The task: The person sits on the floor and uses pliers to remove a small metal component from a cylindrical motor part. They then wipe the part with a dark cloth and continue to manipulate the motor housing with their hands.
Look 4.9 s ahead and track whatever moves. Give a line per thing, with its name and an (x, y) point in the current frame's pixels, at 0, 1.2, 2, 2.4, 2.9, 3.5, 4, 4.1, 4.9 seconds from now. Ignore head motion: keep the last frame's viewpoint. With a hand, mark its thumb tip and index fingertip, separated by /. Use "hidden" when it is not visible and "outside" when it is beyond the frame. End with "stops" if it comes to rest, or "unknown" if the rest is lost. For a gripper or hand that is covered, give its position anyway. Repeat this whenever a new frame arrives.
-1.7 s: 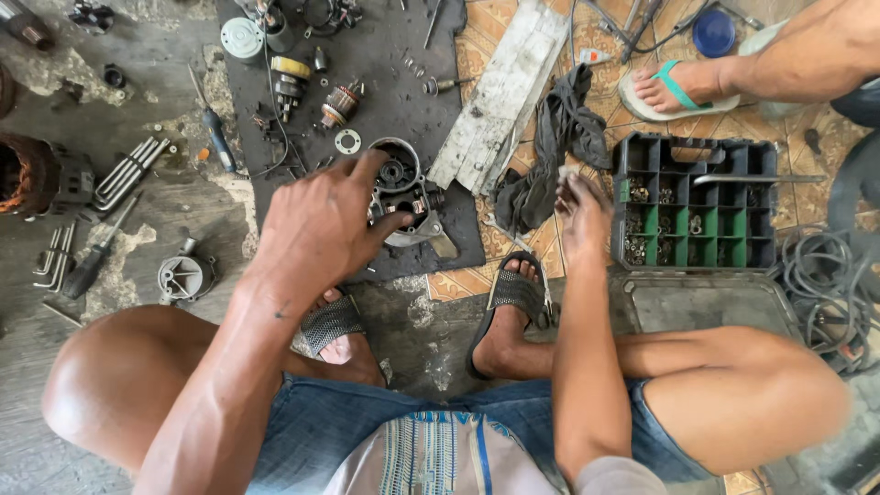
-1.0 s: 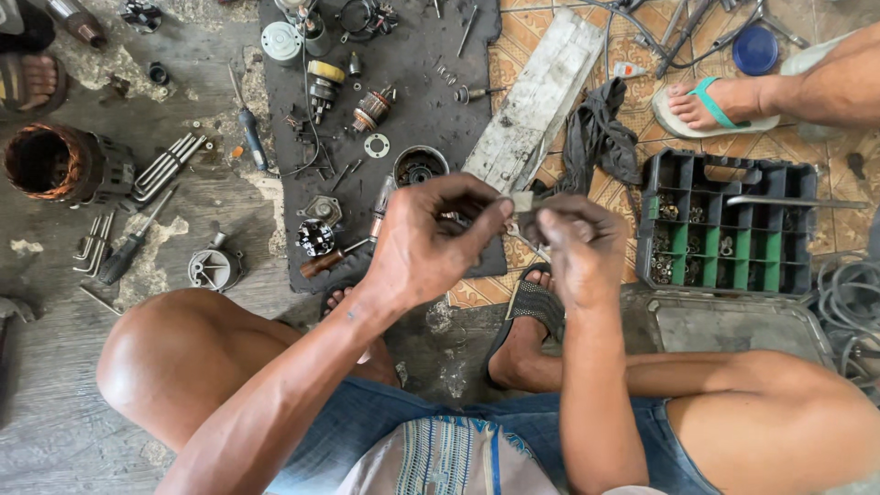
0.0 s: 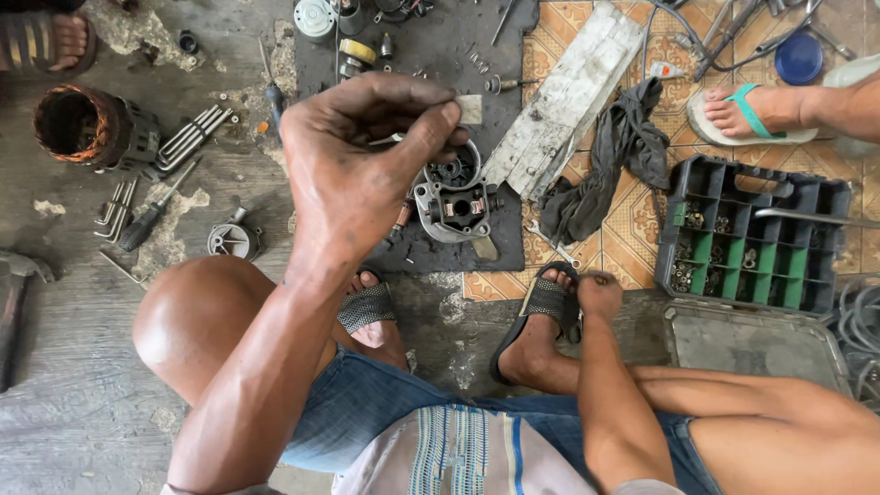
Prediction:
metal scissors: (601, 268) (602, 286) (607, 272) (657, 201) (646, 162) (596, 180) (552, 199) (549, 202) (533, 206)
small flat grey sheet piece: (466, 110) (499, 129) (486, 117) (485, 116) (497, 134) (514, 153) (524, 159) stops
left hand: (454, 109)/(447, 100) (492, 138)/(480, 125) (475, 123)/(462, 117) (477, 124)/(462, 118) (486, 136)/(478, 130) (499, 150)/(497, 142) (507, 159)/(505, 151) stops
right hand: (592, 280)/(593, 274) (586, 299)/(611, 309) (593, 282)/(609, 308) (641, 221)/(635, 216) (619, 206)/(608, 197) (549, 235)/(544, 219) (530, 261)/(504, 240) (527, 269)/(499, 251) (495, 258)/(499, 257)

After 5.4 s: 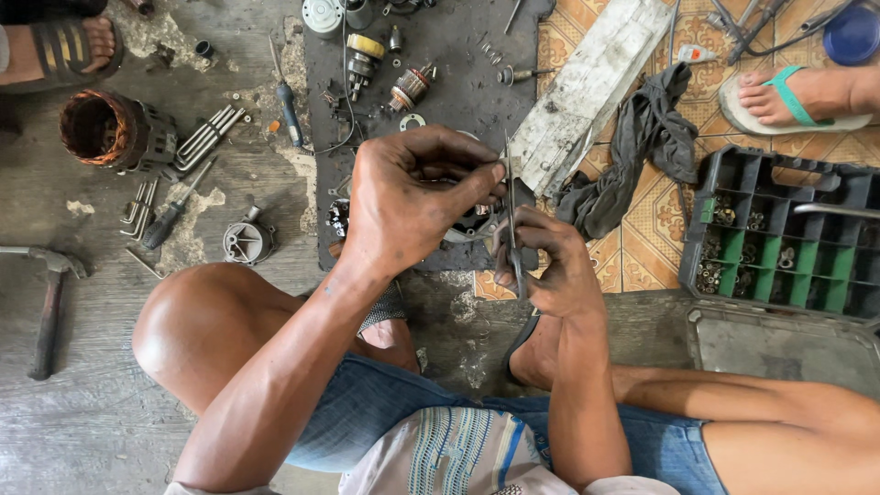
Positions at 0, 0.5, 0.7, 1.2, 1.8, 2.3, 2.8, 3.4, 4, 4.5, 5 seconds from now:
metal scissors: (512, 223) (512, 222) (512, 223) (511, 222) (510, 222) (453, 273) (457, 262) (459, 261) (468, 265) (474, 270) (480, 267)
small flat grey sheet piece: (510, 166) (510, 167) (510, 167) (509, 168) (507, 168) (448, 220) (450, 215) (452, 216) (460, 222) (469, 224) (479, 228)
left hand: (498, 170)/(495, 165) (498, 169)/(493, 165) (496, 169)/(493, 165) (495, 171)/(493, 166) (495, 172)/(491, 165) (442, 228)/(439, 216) (443, 221)/(443, 208) (443, 220)/(444, 208) (457, 224)/(453, 211) (461, 229)/(456, 214) (473, 237)/(466, 221)
right hand: (491, 275)/(500, 275) (490, 274)/(498, 271) (488, 270)/(498, 267) (490, 269)/(499, 265) (487, 270)/(499, 266) (439, 297)/(456, 319) (443, 288)/(452, 315) (446, 287)/(458, 313) (449, 296)/(466, 318) (458, 304)/(468, 314) (464, 303)/(473, 313)

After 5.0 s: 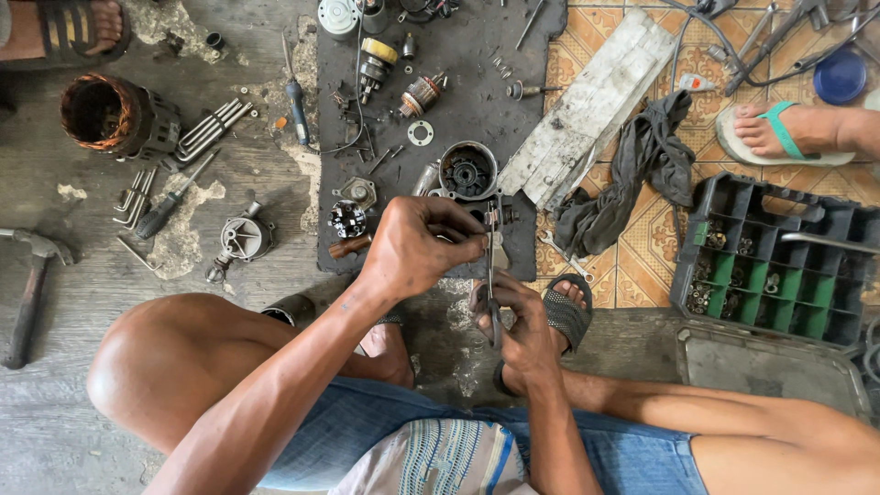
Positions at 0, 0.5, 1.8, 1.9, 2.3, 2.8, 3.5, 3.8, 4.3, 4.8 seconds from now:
metal scissors: (491, 278) (494, 275) (500, 270) (498, 269) (495, 269) (500, 267) (569, 293) (644, 256) (612, 269) hidden
small flat grey sheet piece: (492, 239) (496, 243) (501, 252) (500, 253) (483, 251) (489, 255) (455, 227) hidden hidden hidden
left hand: (487, 248)/(479, 232) (493, 248)/(487, 234) (503, 252)/(496, 238) (500, 252)/(493, 235) (503, 258)/(480, 202) (504, 263)/(481, 205) (504, 238)/(485, 188) (546, 303)/(562, 292) (488, 239)/(493, 231) (472, 236)/(473, 204)
right hand: (474, 313)/(480, 322) (473, 316)/(480, 319) (480, 317)/(486, 315) (475, 312)/(485, 315) (471, 311)/(488, 308) (461, 310)/(485, 307) (540, 310)/(548, 306) (617, 265)/(622, 269) (600, 288)/(609, 296) (521, 242)/(516, 222)

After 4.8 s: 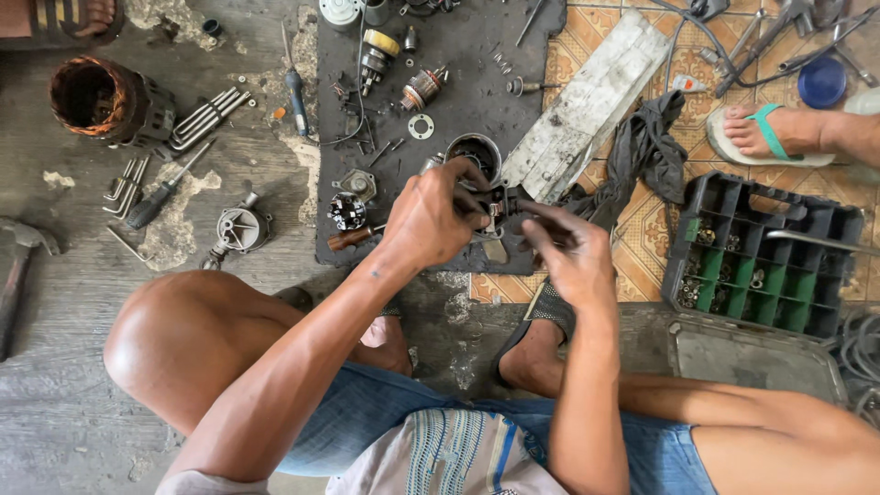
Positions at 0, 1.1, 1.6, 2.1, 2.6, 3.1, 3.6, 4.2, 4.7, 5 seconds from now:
left hand: (486, 224)/(486, 193) (443, 216)/(447, 213) (436, 219)/(437, 215) (437, 214)/(440, 214) stops
right hand: (530, 231)/(525, 212) (477, 211)/(478, 211) (479, 215)/(485, 217) stops

